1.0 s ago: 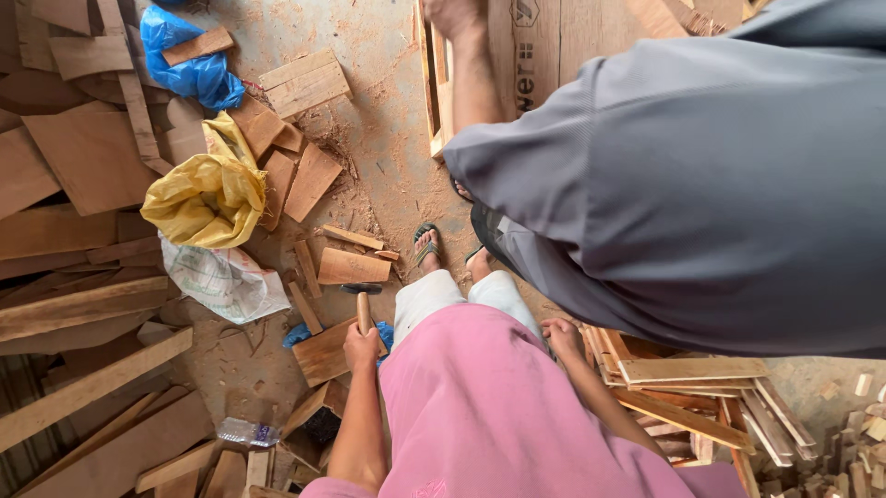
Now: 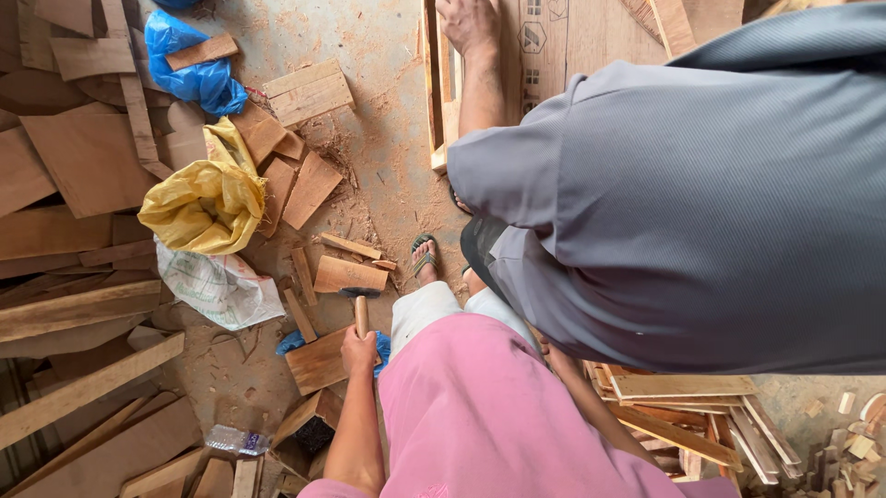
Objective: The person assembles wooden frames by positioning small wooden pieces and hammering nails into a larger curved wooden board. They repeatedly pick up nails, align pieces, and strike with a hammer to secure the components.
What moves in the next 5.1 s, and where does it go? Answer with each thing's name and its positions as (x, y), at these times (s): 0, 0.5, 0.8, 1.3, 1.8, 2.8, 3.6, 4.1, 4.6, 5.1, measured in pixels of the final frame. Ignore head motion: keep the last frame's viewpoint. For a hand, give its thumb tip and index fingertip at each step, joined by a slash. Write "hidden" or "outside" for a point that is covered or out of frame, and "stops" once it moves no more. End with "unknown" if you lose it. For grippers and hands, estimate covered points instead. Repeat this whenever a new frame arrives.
hammer with wooden handle: (361, 311) (363, 310) (358, 311) (357, 308) (357, 311) (361, 323) (393, 366) (393, 366) (388, 349) (388, 344)
left hand: (372, 329)/(359, 323) (373, 329)/(361, 323) (370, 329)/(357, 323) (368, 326)/(357, 321) (369, 328)/(357, 324) (372, 341)/(363, 338) (404, 380)/(392, 375) (404, 379)/(392, 375) (398, 364)/(387, 360) (398, 355)/(392, 359)
right hand: (544, 326)/(537, 336) (541, 325)/(528, 328) (535, 318)/(521, 321) (534, 316)/(522, 322) (535, 317)/(524, 321) (553, 329)/(545, 330) (571, 368)/(562, 363) (568, 372)/(564, 366) (556, 366)/(550, 359) (576, 357)/(570, 346)

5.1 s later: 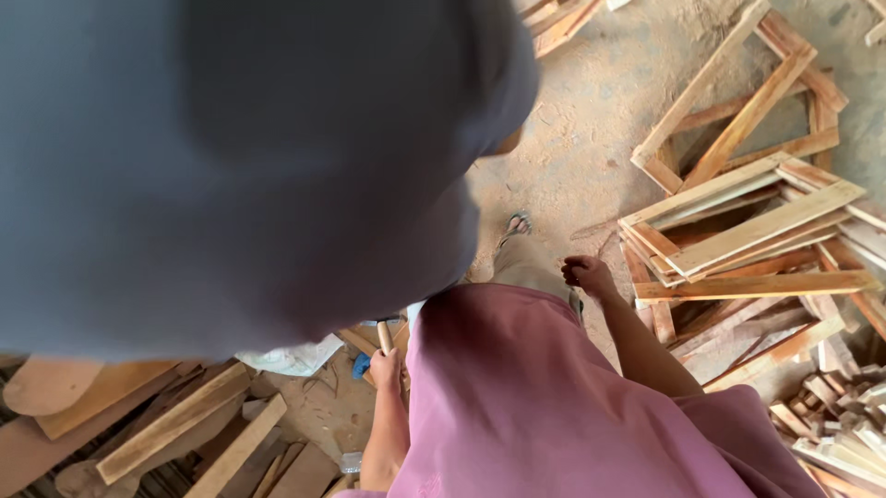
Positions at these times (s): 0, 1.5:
hammer with wooden handle: (385, 335) (618, 16)
left hand: (397, 340)/(396, 345) (624, 5)/(623, 28)
right hand: (569, 262)/(561, 254) outside

